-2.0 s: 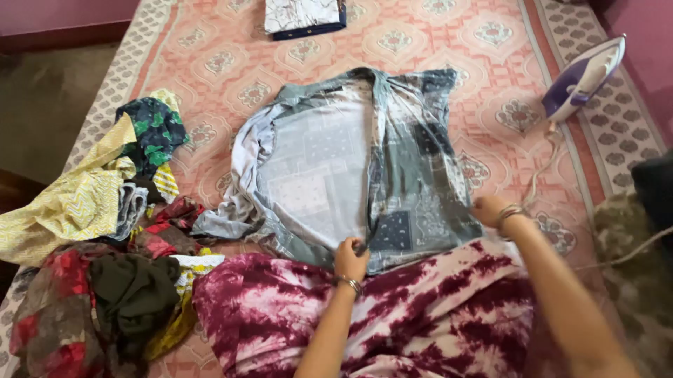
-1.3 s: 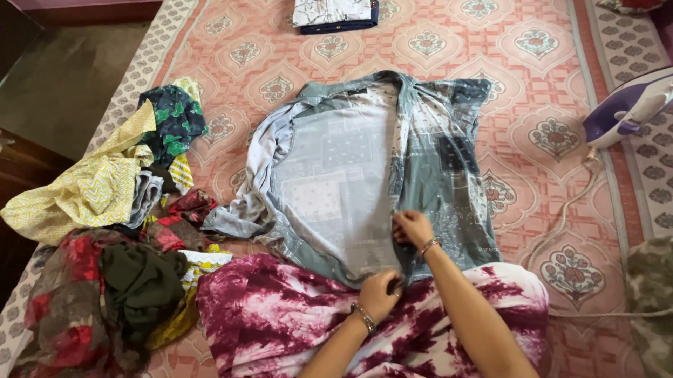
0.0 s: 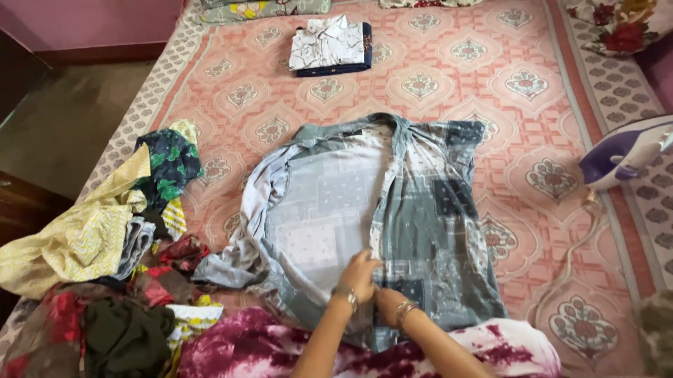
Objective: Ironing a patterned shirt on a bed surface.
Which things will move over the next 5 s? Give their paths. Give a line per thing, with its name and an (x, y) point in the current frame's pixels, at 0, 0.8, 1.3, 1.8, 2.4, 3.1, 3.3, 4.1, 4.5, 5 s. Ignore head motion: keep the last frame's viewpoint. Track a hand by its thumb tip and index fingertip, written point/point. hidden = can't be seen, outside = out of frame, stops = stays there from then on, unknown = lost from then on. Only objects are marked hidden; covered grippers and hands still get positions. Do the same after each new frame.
grey-green patchwork patterned shirt: (370, 226) (368, 232) (361, 232) (364, 225) (369, 217) (368, 220) (365, 225) (362, 215) stops
left hand: (369, 276)/(377, 264) (385, 128)/(385, 123) (360, 151)/(363, 132) (377, 160)/(371, 144) (387, 165)/(375, 142) (392, 165)/(385, 145) stops

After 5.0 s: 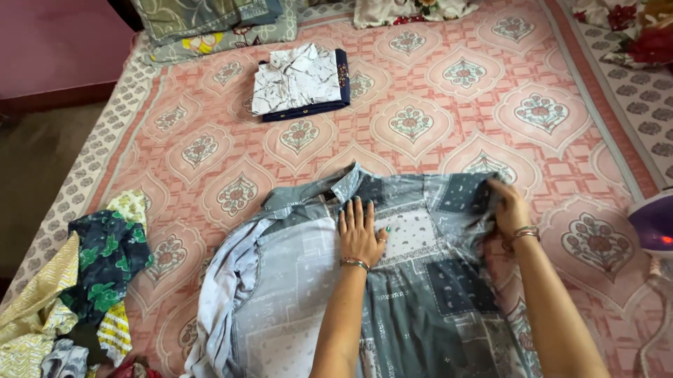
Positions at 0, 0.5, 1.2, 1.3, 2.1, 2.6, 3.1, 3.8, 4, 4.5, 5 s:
grey-green patchwork patterned shirt: (355, 294) (353, 286) (349, 294) (348, 300) (361, 308) (369, 335) (362, 334) (359, 313) (360, 315) (360, 331) (357, 338)
left hand: (385, 230)/(369, 200) (384, 201)/(376, 182) (437, 299)/(428, 261) (467, 350)/(461, 308) outside outside outside outside outside outside outside
right hand: (501, 204)/(493, 176) (497, 202)/(512, 180) (495, 220)/(500, 221) (482, 228)/(485, 221) (500, 214)/(497, 193) outside/(572, 356) outside outside outside outside outside

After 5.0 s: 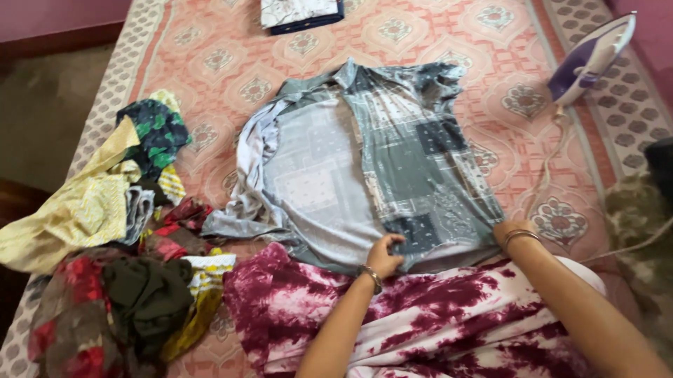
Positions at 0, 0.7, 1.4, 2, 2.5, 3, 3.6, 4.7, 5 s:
grey-green patchwork patterned shirt: (360, 168) (366, 174) (352, 169) (335, 141) (337, 122) (344, 133) (348, 130) (356, 144) (352, 148)
purple and white electric iron: (590, 61) (590, 61) (590, 61) (590, 61) (590, 61) (590, 61) (590, 61) (590, 61) (586, 90)
left hand: (403, 257)/(402, 239) (341, 195)/(335, 185) (270, 134)/(265, 135) (282, 121)/(249, 91) (366, 217)/(368, 203) (381, 218)/(377, 207) (379, 224)/(380, 215) (379, 255)/(376, 251) (376, 258)/(367, 247)
right hand: (503, 234)/(504, 234) (483, 197)/(488, 195) (418, 98)/(419, 91) (412, 78)/(435, 41) (465, 174)/(462, 157) (469, 167)/(467, 163) (478, 173)/(470, 172) (574, 103)/(614, 88) (581, 97)/(584, 101)

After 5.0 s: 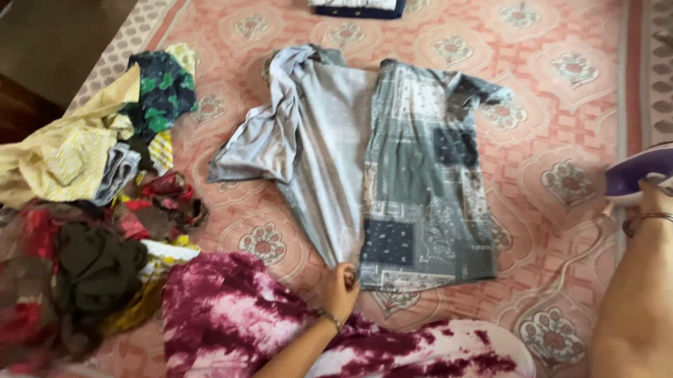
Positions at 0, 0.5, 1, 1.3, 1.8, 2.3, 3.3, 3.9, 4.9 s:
grey-green patchwork patterned shirt: (363, 168) (369, 159) (367, 157) (371, 157) (362, 158) (362, 157) (366, 162) (366, 157) (363, 150)
purple and white electric iron: (644, 173) (496, 229) (430, 268) (423, 264) (434, 268) (428, 239) (421, 245) (401, 233) (400, 214)
left hand: (356, 280)/(350, 267) (368, 280)/(361, 272) (368, 280)/(362, 275) (348, 259)/(341, 256) (374, 236)/(367, 228) (380, 233)/(377, 227) (382, 259)/(380, 238) (376, 270)/(375, 267) (380, 276)/(376, 271)
right hand: (635, 178)/(636, 182) (494, 244)/(519, 217) (417, 285)/(429, 267) (406, 282)/(421, 266) (421, 284)/(433, 268) (425, 229)/(439, 230) (413, 229)/(431, 231) (391, 212)/(411, 215) (391, 196)/(411, 200)

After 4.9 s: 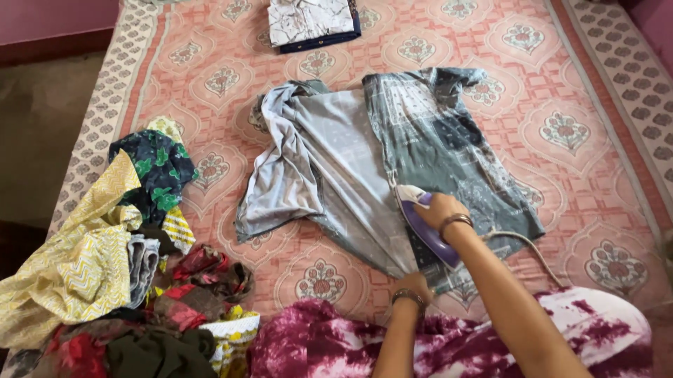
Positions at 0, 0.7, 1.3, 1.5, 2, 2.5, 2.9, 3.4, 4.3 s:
purple and white electric iron: (429, 224) (422, 194) (403, 159) (394, 143) (422, 192) (398, 144) (422, 199) (458, 250) (451, 204)
left hand: (429, 291)/(421, 287) (428, 287)/(429, 297) (427, 288)/(426, 296) (428, 289)/(426, 296) (430, 292)/(429, 304) (431, 286)/(430, 295) (430, 283)/(426, 288) (401, 264)/(398, 264) (423, 219)/(417, 194)
right hand: (415, 209)/(433, 206) (405, 174)/(424, 169) (391, 144)/(409, 143) (382, 123)/(398, 123) (407, 180)/(425, 177) (384, 127)/(401, 126) (407, 189)/(422, 184) (445, 249)/(456, 236) (438, 187)/(449, 185)

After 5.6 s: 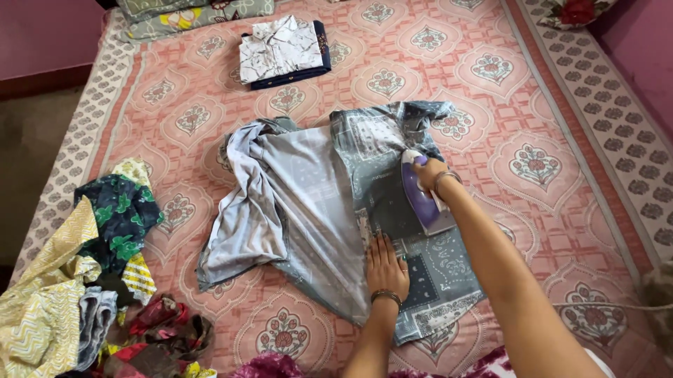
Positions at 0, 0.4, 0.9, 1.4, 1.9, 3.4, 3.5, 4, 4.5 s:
grey-green patchwork patterned shirt: (352, 215) (352, 215) (352, 215) (352, 215) (352, 215) (353, 232) (351, 224) (348, 230) (348, 244)
purple and white electric iron: (425, 191) (469, 248) (446, 191) (474, 238) (474, 217) (483, 327) (471, 328) (463, 349) (429, 369)
left hand: (400, 258)/(384, 235) (399, 259)/(379, 235) (400, 259)/(383, 235) (399, 259)/(379, 235) (402, 260)/(379, 236) (392, 374)/(391, 367) (381, 358)/(378, 354) (324, 312)/(324, 316) (308, 362)/(313, 365)
right hand: (412, 166)/(424, 181) (456, 222)/(470, 230) (433, 166)/(443, 180) (461, 212)/(474, 223) (463, 191)/(472, 207) (473, 353)/(482, 319) (461, 360)/(468, 325) outside/(453, 342) outside/(427, 364)

